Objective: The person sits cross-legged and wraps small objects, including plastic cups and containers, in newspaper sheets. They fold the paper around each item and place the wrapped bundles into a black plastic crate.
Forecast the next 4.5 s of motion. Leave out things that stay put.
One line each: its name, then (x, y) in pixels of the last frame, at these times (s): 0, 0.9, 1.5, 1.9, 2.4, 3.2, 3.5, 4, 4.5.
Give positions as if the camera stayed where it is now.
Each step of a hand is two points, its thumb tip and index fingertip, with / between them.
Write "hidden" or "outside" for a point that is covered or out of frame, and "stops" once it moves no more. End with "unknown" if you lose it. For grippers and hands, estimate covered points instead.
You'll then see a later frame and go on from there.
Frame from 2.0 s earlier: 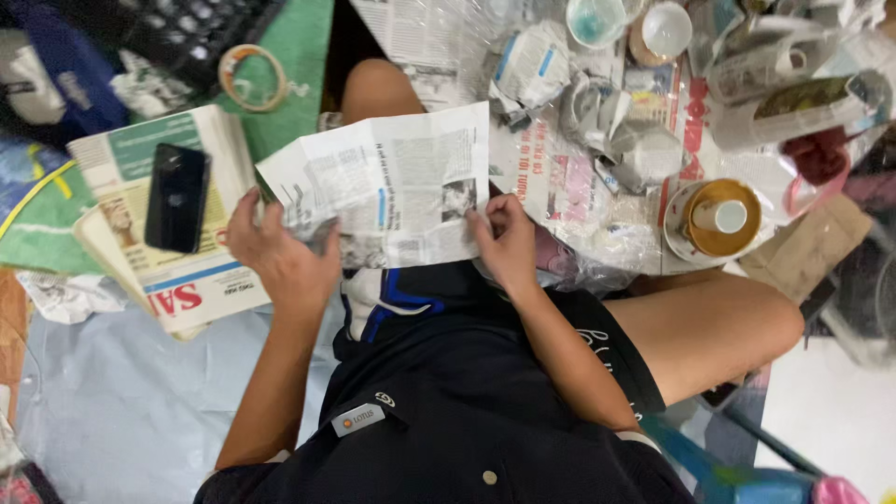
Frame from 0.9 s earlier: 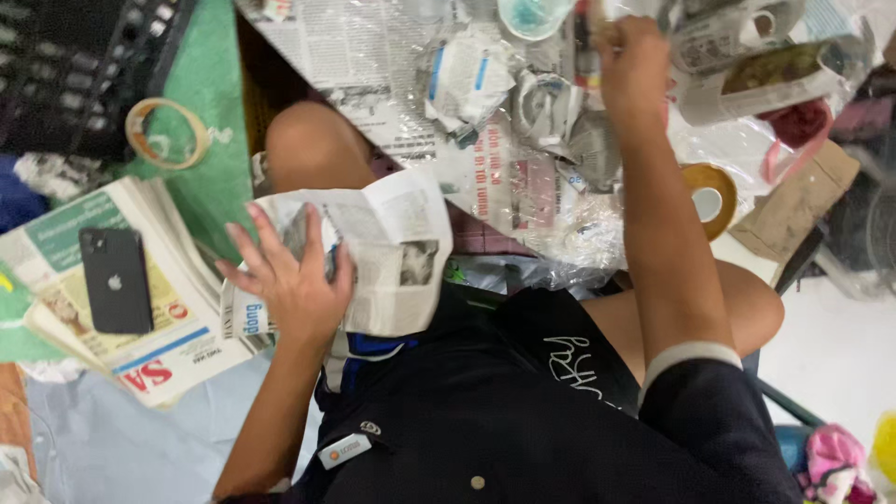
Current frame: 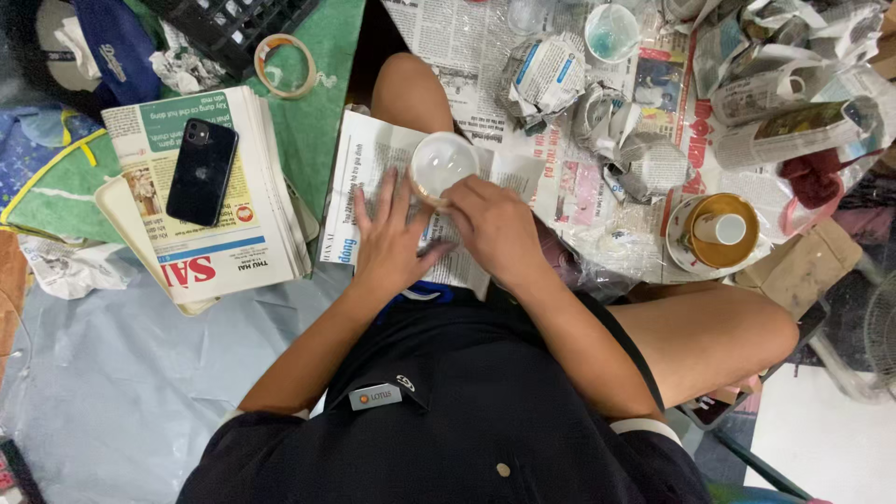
black-and-white newspaper sheet: (406, 210) (445, 228) (418, 232) (397, 236) (406, 217) (416, 202) (414, 201) (421, 206) (432, 193)
left hand: (449, 249)/(435, 199) (409, 239)/(413, 217) (425, 248)/(422, 224) (318, 214)/(343, 202) (401, 247)/(397, 220) (413, 208)/(404, 211) (411, 209)/(408, 191) (411, 245)/(413, 207) (426, 230)/(418, 208)
right hand: (448, 213)/(449, 200) (436, 245)/(427, 228) (448, 227)/(425, 223) (407, 252)/(425, 194) (418, 229)/(420, 198) (434, 249)/(426, 205) (438, 242)/(414, 231) (427, 237)/(422, 226) (436, 240)/(427, 225)

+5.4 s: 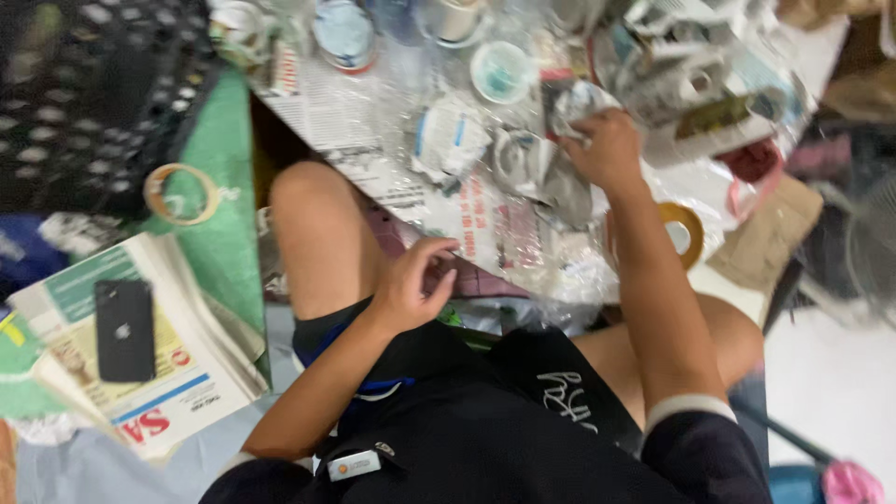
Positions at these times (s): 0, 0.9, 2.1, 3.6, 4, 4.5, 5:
crumpled newspaper scrap with blue print: hidden outside (405, 207) (462, 230) (456, 232) (418, 260) outside
left hand: (453, 273)/(453, 242) outside (368, 221)/(365, 190) (440, 205)/(443, 194) (439, 208)/(437, 195) (383, 288)/(385, 235) outside
right hand: (561, 140)/(573, 129) (301, 343)/(276, 288) (436, 250)/(459, 192) (495, 250)/(499, 252) (494, 252)/(500, 249) (430, 256)/(435, 232) (307, 282)/(297, 227)

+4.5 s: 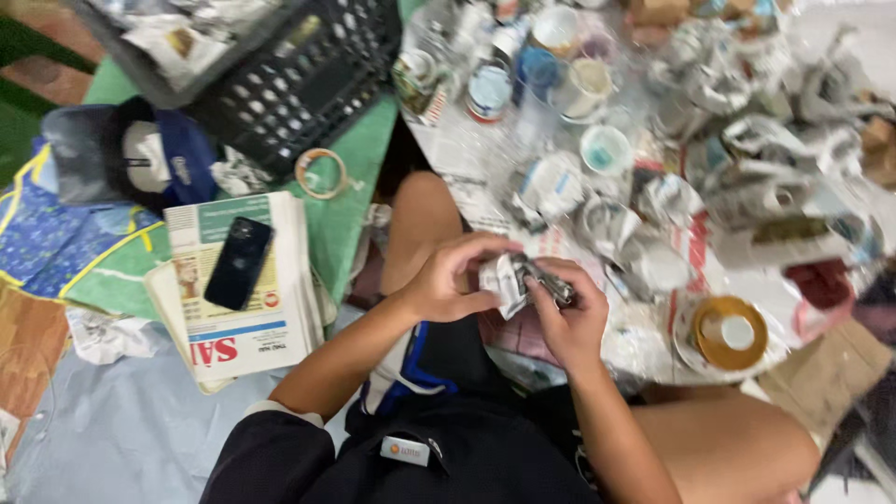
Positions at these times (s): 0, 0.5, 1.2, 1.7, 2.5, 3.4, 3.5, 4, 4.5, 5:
crumpled newspaper scrap with blue print: (521, 283) outside hidden hidden hidden hidden hidden hidden hidden hidden
newspaper sheet with red headline: hidden hidden (389, 147) (586, 337) (575, 315) (564, 301) (562, 302) (546, 282) (593, 304) (565, 297)
left hand: (503, 289)/(518, 248) outside (349, 149)/(343, 128) (585, 349)/(588, 325) (554, 312)/(549, 309) (546, 294)/(543, 293) (544, 288)/(541, 287) (508, 243)/(517, 244) (576, 352)/(579, 274) (518, 275)/(532, 263)
right hand: (529, 284)/(541, 265) (428, 276)/(437, 231) (472, 287)/(468, 260) (596, 336)/(593, 324) (589, 322)/(591, 340) (554, 326)/(568, 316) (552, 324)/(561, 319) (593, 317)/(586, 319) (629, 332)/(606, 344) (637, 332)/(613, 305)

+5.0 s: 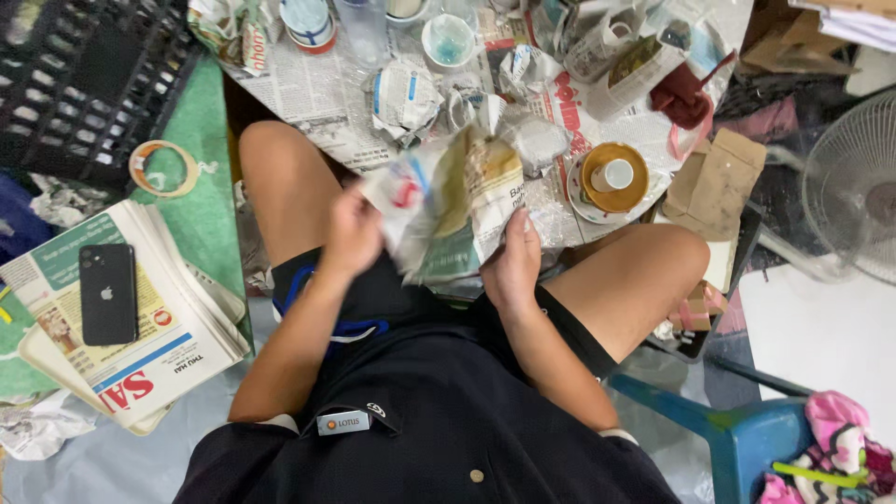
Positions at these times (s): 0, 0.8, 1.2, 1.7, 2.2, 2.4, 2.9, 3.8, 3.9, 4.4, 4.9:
newspaper sheet with red headline: (445, 203) (322, 265) (316, 255) (318, 257) (318, 258) (320, 260) (328, 270) (306, 266) (301, 263) (301, 257) (314, 251)
clear drinking glass: hidden outside (457, 33) (471, 37) (463, 35) (457, 23) (298, 182) (291, 209) (290, 207) hidden hidden
left hand: (390, 197)/(400, 180) (314, 179)/(300, 169) (306, 184)/(292, 166) (336, 225)/(331, 201) (339, 229)/(332, 203) (359, 256)/(337, 201) (325, 250)/(320, 227) (286, 248)/(263, 200) (287, 246)/(262, 196) (305, 263)/(287, 226) (302, 259)/(297, 214)
right hand: (523, 211)/(496, 194) (454, 51)/outside (449, 61)/(468, 2) (464, 57)/(486, 3) (458, 55)/outside (448, 45)/outside (303, 209)/(304, 150) (325, 236)/(295, 165) (327, 234)/(286, 147) (334, 253)/(308, 203) (335, 252)/(302, 202)

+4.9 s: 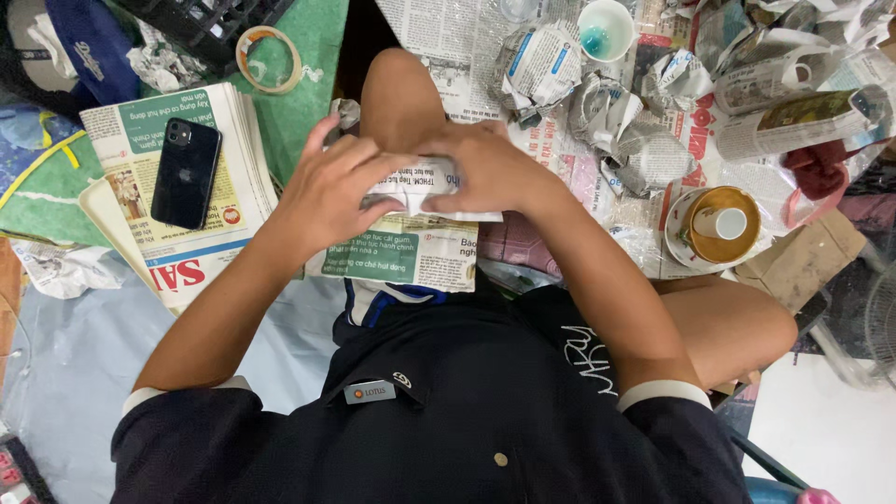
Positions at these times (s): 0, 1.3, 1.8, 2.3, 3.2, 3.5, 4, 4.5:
newspaper sheet with red headline: (409, 207) (383, 236) (408, 228) (494, 189) (720, 33) (722, 58) (732, 57) (744, 56)
left hand: (394, 211)/(406, 163) (368, 254)/(341, 203) (394, 240)/(373, 202) (465, 174)/(478, 148) (715, 53)/outside (706, 81)/(739, 34) unknown
right hand: (429, 214)/(413, 152) (426, 262)/(409, 245) (452, 234)/(451, 208) (540, 237)/(537, 227) (687, 186)/(671, 153) (670, 197)/(670, 163) (624, 198)/(641, 161) (604, 195)/(627, 163)

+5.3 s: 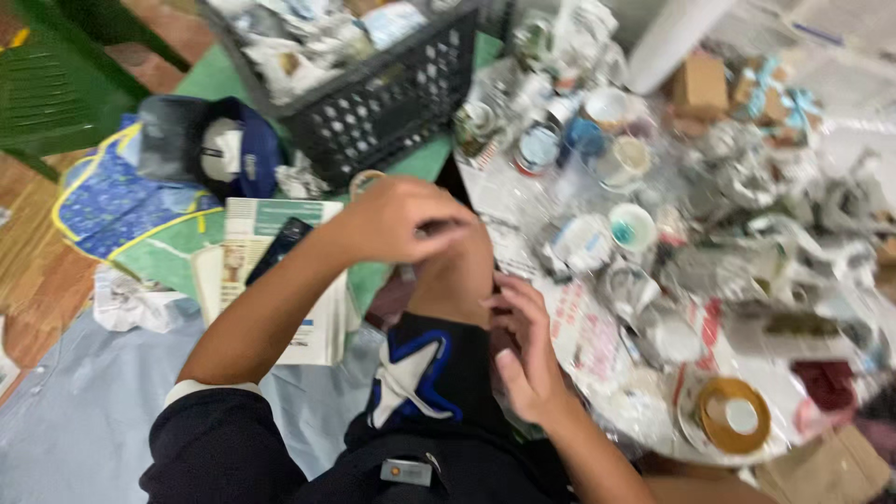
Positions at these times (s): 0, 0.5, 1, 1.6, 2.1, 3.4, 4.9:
crumpled newspaper scrap with blue print: (392, 24) (381, 19) outside (562, 336) (560, 336) hidden hidden
left hand: (455, 234)/(466, 218) (348, 33)/(378, 5) outside (539, 331)/(561, 314) (562, 300)/(563, 293) outside (574, 403)/(597, 351)
right hand: (501, 351)/(507, 292) (404, 321)/(409, 270) (436, 318)/(444, 273) (562, 349)/(573, 334) (565, 359)/(583, 346) (458, 302)/(476, 265) (583, 370)/(598, 388)

